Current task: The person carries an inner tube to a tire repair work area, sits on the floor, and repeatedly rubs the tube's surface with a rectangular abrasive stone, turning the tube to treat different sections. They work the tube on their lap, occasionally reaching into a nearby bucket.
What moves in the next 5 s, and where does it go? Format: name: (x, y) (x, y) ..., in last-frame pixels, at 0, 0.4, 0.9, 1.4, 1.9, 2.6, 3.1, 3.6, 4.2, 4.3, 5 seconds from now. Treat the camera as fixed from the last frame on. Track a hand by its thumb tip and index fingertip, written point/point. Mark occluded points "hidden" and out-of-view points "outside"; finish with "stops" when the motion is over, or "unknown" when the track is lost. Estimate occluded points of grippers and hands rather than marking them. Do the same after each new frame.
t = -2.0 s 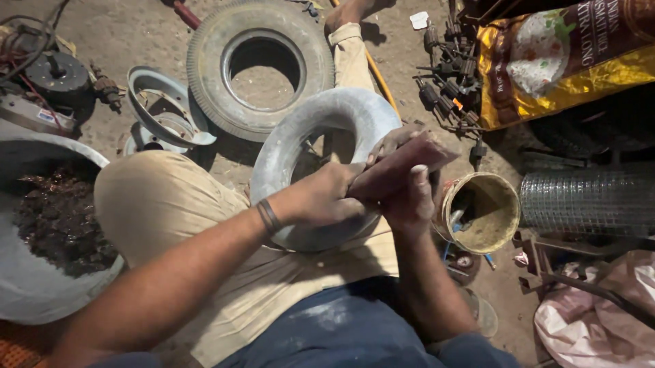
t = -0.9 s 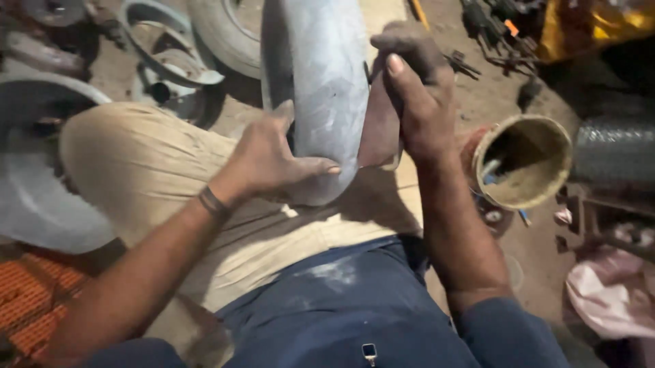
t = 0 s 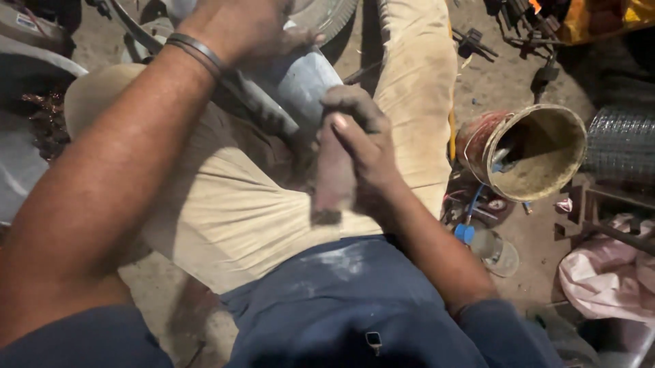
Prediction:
grey rubber inner tube: (281, 87) (284, 65) (285, 73) (272, 71) (268, 67) (266, 62) (264, 62) (265, 61) (255, 56) (257, 57) (259, 59)
reddish rectangular abrasive stone: (334, 169) (357, 111) (392, 40) (325, 119) (355, 56) (312, 126) (351, 49) (403, 24) (314, 100) (344, 57) (313, 100)
left hand: (318, 46)/(283, 21) (298, 98)/(288, 33) (298, 103)/(312, 37) (298, 98)/(314, 38) (296, 95)/(308, 41) (295, 93)/(313, 36) (294, 86)/(308, 32) (293, 91)/(311, 31) (294, 84)/(309, 25) (294, 82)/(308, 24) (292, 80)/(302, 22)
right hand: (351, 113)/(343, 98) (379, 79)/(378, 65) (403, 4)/outside (369, 58)/(379, 40) (370, 24)/(380, 1) (350, 58)/(364, 33) (369, 14)/outside outside (350, 30)/(355, 20) (364, 16)/(369, 4) (350, 36)/(357, 24)

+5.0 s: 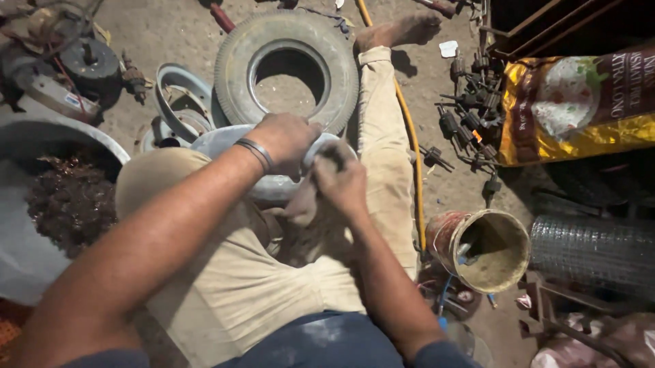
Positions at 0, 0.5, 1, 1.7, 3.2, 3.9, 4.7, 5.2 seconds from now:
reddish rectangular abrasive stone: (307, 194) (352, 148) (369, 147) (355, 142) (315, 172) (309, 191) (317, 187) (307, 179)
left hand: (293, 179)/(308, 139) (291, 180)/(307, 141) (290, 177)/(304, 139) (292, 174)/(303, 137) (292, 169)/(301, 139) (289, 172)/(301, 138) (290, 170)/(299, 140) (289, 164)/(295, 143)
right hand: (342, 151)/(348, 142) (367, 130)/(372, 122) (376, 129)/(384, 120) (366, 131)/(371, 125) (345, 140)/(351, 131) (342, 144)/(347, 133) (345, 145)/(351, 134) (338, 137)/(344, 128)

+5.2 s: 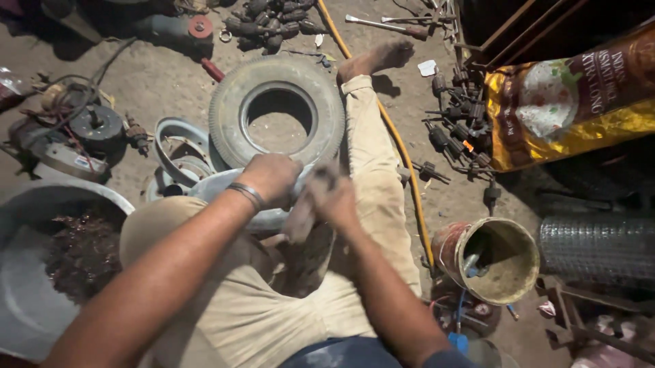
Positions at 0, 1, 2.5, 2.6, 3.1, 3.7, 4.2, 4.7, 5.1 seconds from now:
grey rubber inner tube: (264, 197) (269, 196) (264, 186) (267, 188) (267, 188) (267, 186) (268, 188) (299, 177) (295, 185)
reddish rectangular abrasive stone: (304, 212) (360, 168) (327, 178) (350, 166) (328, 206) (330, 174) (359, 162) (355, 190) (328, 188)
left hand: (285, 200)/(288, 179) (274, 206)/(279, 178) (295, 176)/(301, 173) (292, 175)/(297, 173) (295, 178)/(296, 176) (296, 177)/(298, 176) (294, 176)/(300, 176) (285, 158)/(278, 153) (297, 174)/(287, 157)
right hand: (328, 169)/(334, 159) (372, 155)/(376, 155) (344, 151)/(353, 149) (361, 145)/(371, 144) (353, 169)/(355, 165) (345, 151)/(352, 150) (369, 147)/(373, 143) (376, 156)/(379, 153) (345, 164)/(347, 160)

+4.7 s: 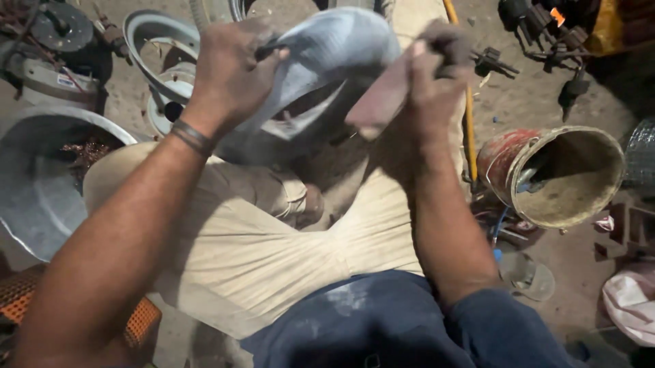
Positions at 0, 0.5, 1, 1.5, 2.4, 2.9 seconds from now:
grey rubber inner tube: (307, 87) (306, 96) (297, 103) (299, 98) (306, 91) (301, 89)
reddish rectangular abrasive stone: (384, 97) (349, 96) (344, 86) (318, 106) (377, 36) (350, 84)
left hand: (285, 61)/(275, 54) (306, 82)/(292, 58) (295, 76)/(303, 66) (297, 75)/(310, 62) (299, 72)/(302, 59) (304, 72)/(315, 56)
right hand: (413, 46)/(418, 41) (370, 61)/(374, 54) (372, 40)/(384, 37) (347, 38)/(377, 30) (401, 3)/(416, 3) (380, 37)/(391, 30)

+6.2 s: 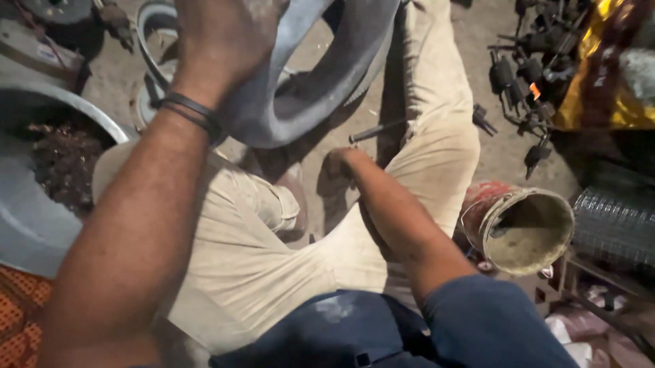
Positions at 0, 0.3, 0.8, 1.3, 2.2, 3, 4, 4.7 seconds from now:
grey rubber inner tube: hidden (312, 36) (361, 98) (361, 105) (369, 124) (378, 134) (363, 141) (363, 138)
thin wooden stick: hidden hidden hidden (302, 74) (304, 82) (307, 86) (321, 126) (323, 113)
right hand: (335, 180)/(338, 173) (325, 166)/(330, 157) (337, 77)/(328, 65) (300, 91)/(301, 70) (298, 95)/(304, 73) (301, 97)/(306, 82) (306, 129)/(305, 119) (310, 113)/(309, 101)

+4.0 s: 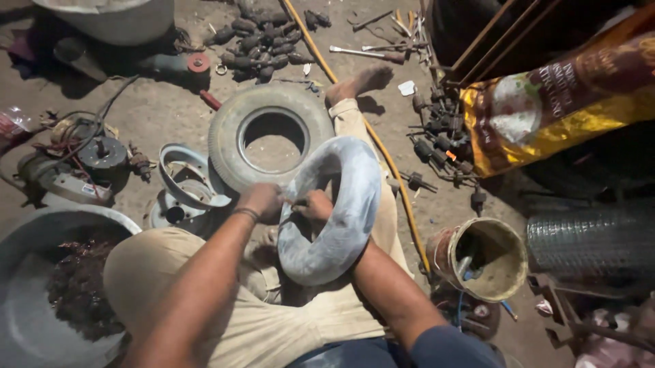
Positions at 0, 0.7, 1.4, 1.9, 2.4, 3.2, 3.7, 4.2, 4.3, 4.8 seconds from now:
thin wooden stick: (295, 203) (295, 195) (293, 195) (292, 194) (292, 194) (290, 194) stops
left hand: (287, 196)/(280, 190) (293, 184)/(281, 186) (292, 188)/(279, 187) (288, 185)/(277, 186) (288, 188)/(275, 187) (284, 185)/(279, 178) (285, 188)/(280, 181) (284, 184)/(279, 182) (284, 183)/(279, 181) (282, 179)/(278, 176)
right hand: (284, 207)/(282, 201) (286, 196)/(284, 188) (284, 197)/(287, 189) (284, 198)/(287, 190) (284, 198)/(285, 191) (283, 200)/(284, 189) (282, 201)/(282, 190) (282, 196)/(281, 190) stops

